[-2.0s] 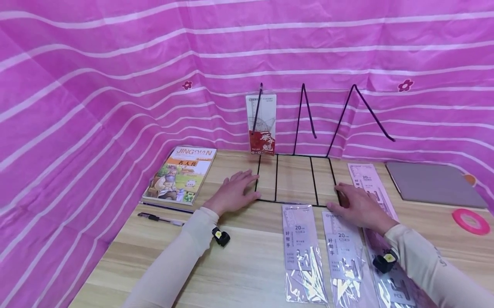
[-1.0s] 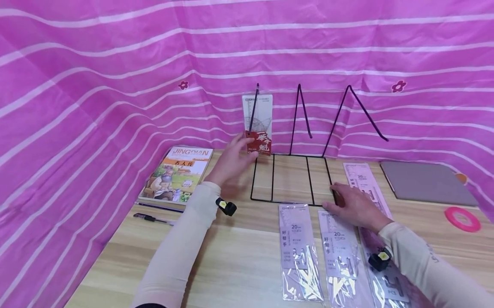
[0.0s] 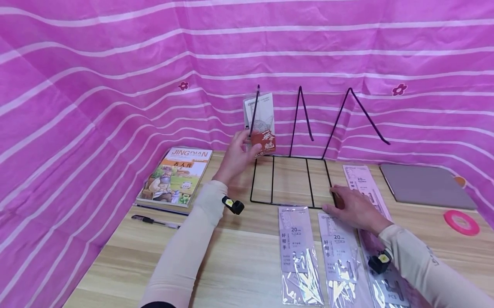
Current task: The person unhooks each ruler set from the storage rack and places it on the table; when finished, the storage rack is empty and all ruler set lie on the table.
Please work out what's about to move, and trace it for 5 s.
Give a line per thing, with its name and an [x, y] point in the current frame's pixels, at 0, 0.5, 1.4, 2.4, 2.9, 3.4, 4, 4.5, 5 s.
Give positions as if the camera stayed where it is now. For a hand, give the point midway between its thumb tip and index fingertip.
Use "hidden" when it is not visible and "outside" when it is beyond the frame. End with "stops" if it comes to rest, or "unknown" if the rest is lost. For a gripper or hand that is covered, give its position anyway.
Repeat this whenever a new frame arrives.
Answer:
red and white ruler set packet: [260, 127] [258, 129] [254, 140] [248, 181] [246, 196] [252, 230] [253, 242] [254, 247] [253, 249]
left hand: [257, 138] [255, 139] [244, 148] [233, 189] [230, 206] [243, 230] [248, 240] [248, 243] [245, 243]

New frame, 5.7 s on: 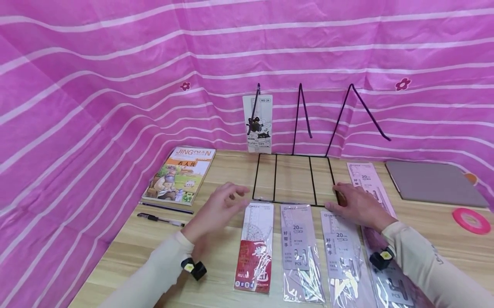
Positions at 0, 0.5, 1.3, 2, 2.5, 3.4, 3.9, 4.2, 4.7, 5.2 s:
black cat ruler set packet: [259, 124] [259, 124] [259, 124] [259, 128] [258, 133] [251, 151] [249, 159] [248, 165] [247, 173] [243, 181]
left hand: [247, 197] [247, 167] [251, 146] [250, 141] [249, 142] [240, 160] [237, 170] [235, 176] [233, 185] [230, 194]

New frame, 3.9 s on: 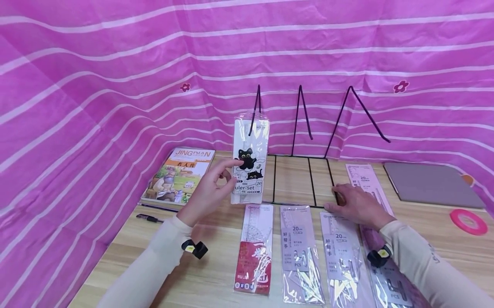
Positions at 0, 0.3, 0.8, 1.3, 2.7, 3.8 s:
black cat ruler set packet: [249, 160] [249, 166] [247, 174] [244, 182] [224, 203] [221, 211]
left hand: [237, 171] [235, 177] [233, 186] [230, 195] [211, 209] [213, 210]

